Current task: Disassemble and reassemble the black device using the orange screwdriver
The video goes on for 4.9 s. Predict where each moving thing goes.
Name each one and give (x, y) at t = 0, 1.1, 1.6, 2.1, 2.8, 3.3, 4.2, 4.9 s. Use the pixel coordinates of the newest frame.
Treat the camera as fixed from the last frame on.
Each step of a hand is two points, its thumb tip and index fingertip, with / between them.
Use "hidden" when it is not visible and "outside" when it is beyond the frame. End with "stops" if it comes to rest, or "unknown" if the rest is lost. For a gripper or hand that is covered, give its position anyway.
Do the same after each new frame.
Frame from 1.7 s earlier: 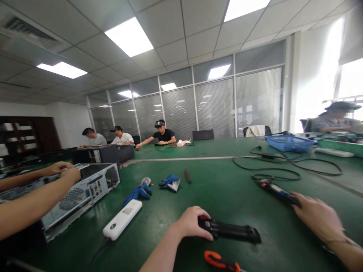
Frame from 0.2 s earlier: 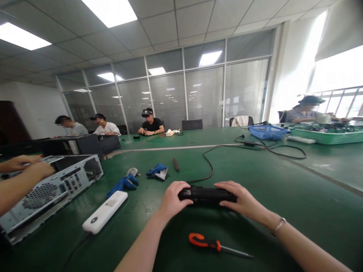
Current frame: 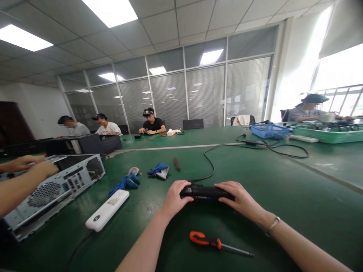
black corded electric screwdriver body: (209, 198) (207, 200) (208, 199) (211, 197) (213, 198) (215, 200) (222, 206) (219, 205)
black plastic housing cover: (208, 192) (206, 196) (207, 196) (206, 195) (204, 195) (219, 197) (206, 204) (204, 202)
orange-handled screwdriver: (215, 243) (215, 243) (215, 243) (204, 233) (203, 184) (190, 186) (201, 187) (200, 186)
left hand: (192, 200)/(192, 186) (189, 201)/(194, 190) (192, 204)/(195, 192) (192, 204)/(194, 191) (192, 204)/(195, 190) (193, 208)/(194, 194) (201, 218)/(199, 197) (195, 205)/(194, 195)
right hand: (220, 199)/(214, 186) (221, 204)/(214, 192) (223, 204)/(216, 191) (205, 240)/(198, 230) (203, 188)/(202, 170) (194, 189)/(187, 175) (200, 190)/(198, 174) (201, 191)/(199, 176)

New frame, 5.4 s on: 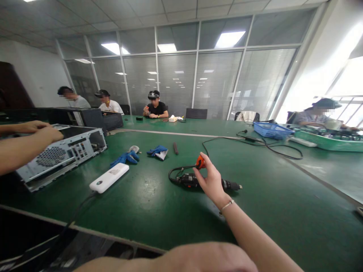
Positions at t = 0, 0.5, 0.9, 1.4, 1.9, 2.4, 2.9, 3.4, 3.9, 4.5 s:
orange-handled screwdriver: (199, 165) (198, 165) (196, 164) (197, 167) (199, 166) (204, 163) (204, 159) (203, 158) (195, 159) (198, 163)
right hand: (197, 170)/(201, 155) (197, 169)/(199, 153) (195, 170)/(196, 154) (195, 170)/(196, 157) (198, 169)/(199, 153) (202, 165)/(208, 152) (202, 162)/(207, 148) (201, 159)/(205, 144) (193, 161)/(192, 147) (196, 164)/(201, 149)

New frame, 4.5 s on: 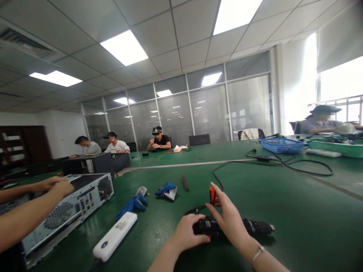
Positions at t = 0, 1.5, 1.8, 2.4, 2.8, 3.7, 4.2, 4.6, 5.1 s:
black plastic housing cover: (217, 224) (221, 225) (222, 226) (220, 226) (221, 228) (229, 221) (225, 220) (225, 221) (228, 220)
orange-handled screwdriver: (213, 200) (216, 197) (215, 198) (214, 198) (214, 199) (197, 202) stops
left hand: (211, 245)/(207, 220) (214, 246)/(211, 220) (214, 245)/(211, 220) (208, 237)/(208, 224) (209, 237)/(209, 226) (207, 229)/(205, 231) stops
right hand: (211, 203)/(212, 184) (213, 201)/(213, 184) (212, 201)/(213, 185) (214, 202)/(213, 183) (214, 205)/(218, 185) (199, 209)/(192, 192) (199, 210)/(191, 189) (197, 210)/(192, 191) (199, 208)/(191, 192)

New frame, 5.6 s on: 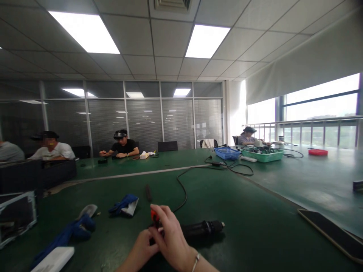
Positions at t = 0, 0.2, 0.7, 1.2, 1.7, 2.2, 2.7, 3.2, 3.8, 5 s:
left hand: (165, 243)/(167, 243) (167, 245)/(166, 245) (169, 247)/(168, 244) stops

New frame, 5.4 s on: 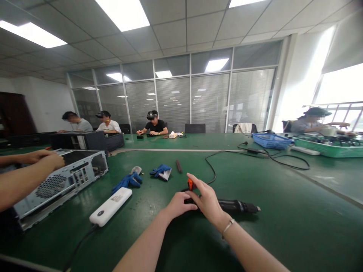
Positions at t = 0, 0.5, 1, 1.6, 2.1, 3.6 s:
black corded electric screwdriver body: (220, 205) (220, 203) (221, 203) (221, 203) (221, 203) (245, 193)
black plastic housing cover: (220, 202) (219, 200) (223, 201) (221, 201) (219, 201) (241, 190)
orange-handled screwdriver: (191, 187) (191, 185) (193, 185) (196, 194) (197, 208) (205, 237)
left hand: (199, 208)/(197, 205) (198, 206)/(196, 204) (198, 206)/(198, 204) (195, 205)/(196, 206) (193, 205)/(195, 205) (195, 202)/(194, 190)
right hand: (191, 190)/(187, 175) (192, 188)/(187, 173) (193, 188)/(195, 170) (193, 197)/(187, 183) (189, 206)/(186, 196) (257, 201)/(249, 190)

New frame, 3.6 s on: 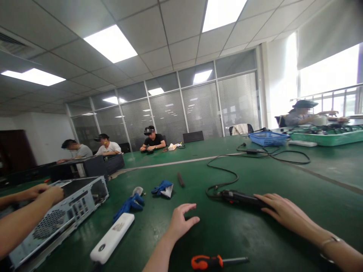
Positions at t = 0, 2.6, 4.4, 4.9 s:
black corded electric screwdriver body: (250, 201) (348, 199) stops
black plastic housing cover: (245, 198) (340, 192) stops

